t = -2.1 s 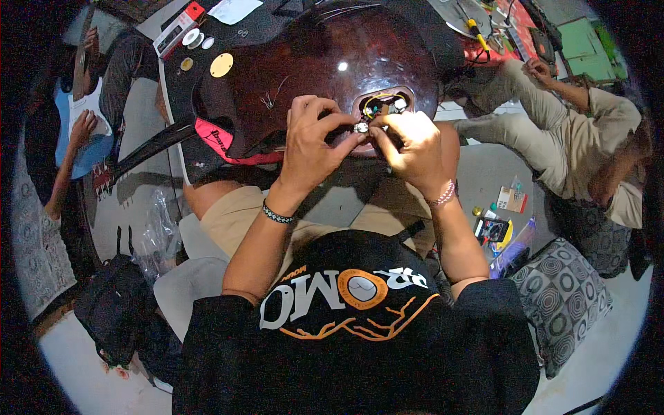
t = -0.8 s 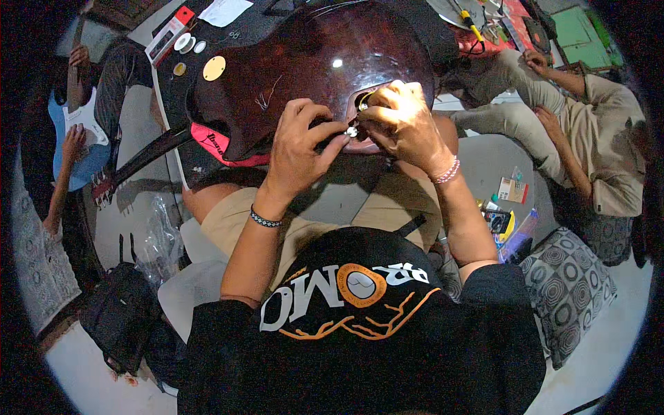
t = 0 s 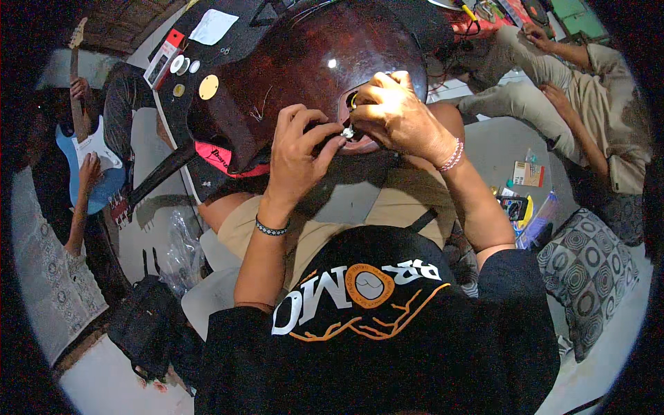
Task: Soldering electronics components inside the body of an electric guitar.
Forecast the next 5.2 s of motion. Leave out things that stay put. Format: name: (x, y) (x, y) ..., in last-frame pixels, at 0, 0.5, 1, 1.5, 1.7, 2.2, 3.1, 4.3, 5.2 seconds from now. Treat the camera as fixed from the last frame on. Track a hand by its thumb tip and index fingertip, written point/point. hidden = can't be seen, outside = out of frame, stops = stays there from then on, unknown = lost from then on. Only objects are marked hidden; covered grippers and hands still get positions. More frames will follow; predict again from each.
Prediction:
right hand: (361, 129)/(354, 119) (363, 127)/(352, 119) (359, 132)/(350, 119) (359, 129)/(353, 120) (360, 128)/(355, 120) (362, 131)/(355, 123) (359, 143)/(351, 124) (365, 128)/(356, 119) (369, 135)/(356, 123)

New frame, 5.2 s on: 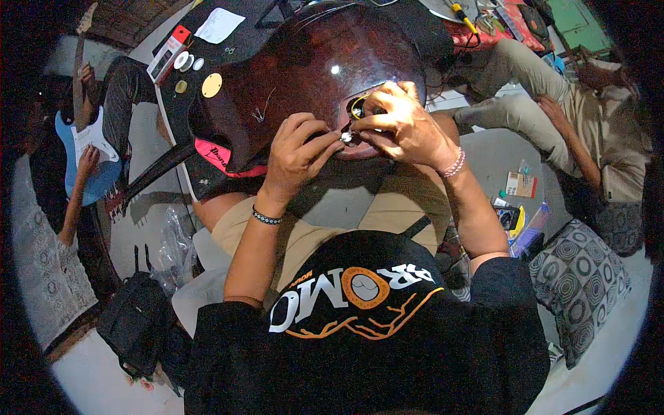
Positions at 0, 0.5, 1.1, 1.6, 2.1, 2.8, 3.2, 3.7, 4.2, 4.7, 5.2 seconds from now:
right hand: (367, 141)/(355, 129) (367, 141)/(354, 131) (389, 121)/(382, 109) (368, 125)/(360, 117) (361, 131)/(349, 128) (366, 135)/(354, 125) stops

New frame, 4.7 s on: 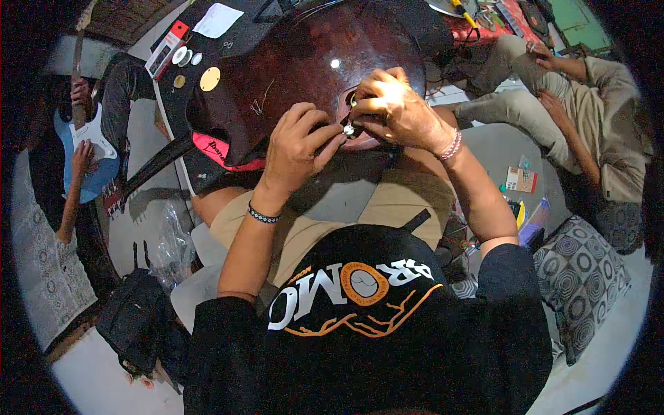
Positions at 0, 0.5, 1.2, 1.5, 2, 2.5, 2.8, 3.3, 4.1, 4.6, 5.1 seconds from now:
small silver potentiometer: (349, 130) (350, 127) (356, 127) (350, 132) (350, 134) (344, 133) (342, 135) (335, 134) (348, 130) stops
metal tweezers: hidden hidden (330, 6) (330, 6) (330, 6) (303, 18) (308, 23) (512, 48) (366, 104) (360, 106) (360, 109)
right hand: (362, 123)/(356, 116) (362, 125)/(354, 114) (429, 42)/(431, 32) (402, 43)/(397, 30) (445, 66)/(445, 57) (323, 20)/(313, 7) (333, 22)/(332, 20) (525, 65)/(524, 52) (378, 99)/(369, 90) stops

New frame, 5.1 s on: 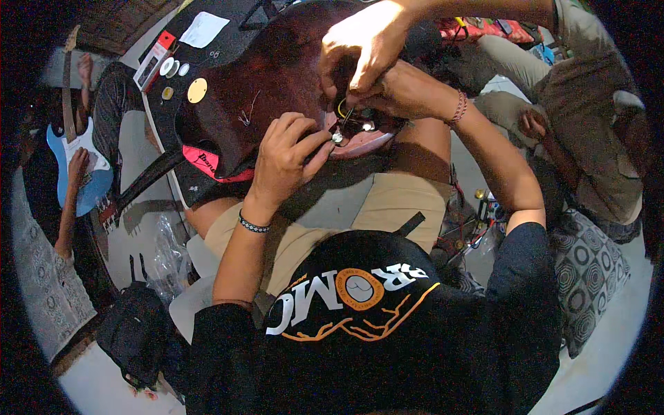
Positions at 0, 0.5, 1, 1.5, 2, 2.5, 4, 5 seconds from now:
right hand: (365, 102)/(355, 98) (361, 105)/(349, 101) (356, 103)/(348, 99) (360, 97)/(359, 86) (358, 97)/(352, 94) (348, 100)/(344, 96) (360, 143)/(346, 134) (365, 145)/(350, 133)

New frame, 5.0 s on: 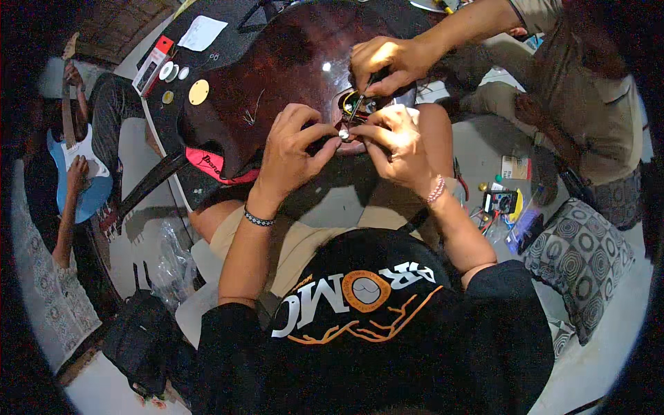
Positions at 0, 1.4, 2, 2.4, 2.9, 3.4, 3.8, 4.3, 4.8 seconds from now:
right hand: (370, 141)/(355, 129) (368, 139)/(349, 125) (362, 140)/(351, 127) (364, 144)/(349, 130) (394, 132)/(388, 117) (364, 143)/(355, 129) stops

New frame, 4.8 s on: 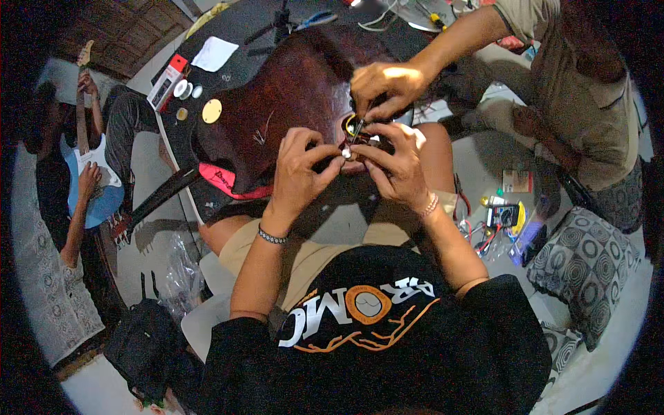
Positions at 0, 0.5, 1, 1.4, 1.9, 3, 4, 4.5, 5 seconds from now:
red work lamp on black tripod: (282, 21) (282, 21) (347, 16) (343, 18) (345, 9) (398, 43) stops
right hand: (367, 162)/(356, 148) (403, 124)/(407, 96) (372, 20)/(393, 25) (340, 31)/(346, 23) (344, 22)/(335, 17) (365, 160)/(365, 147) (365, 162)/(361, 147) (398, 146)/(401, 134) (464, 87)/(457, 85)

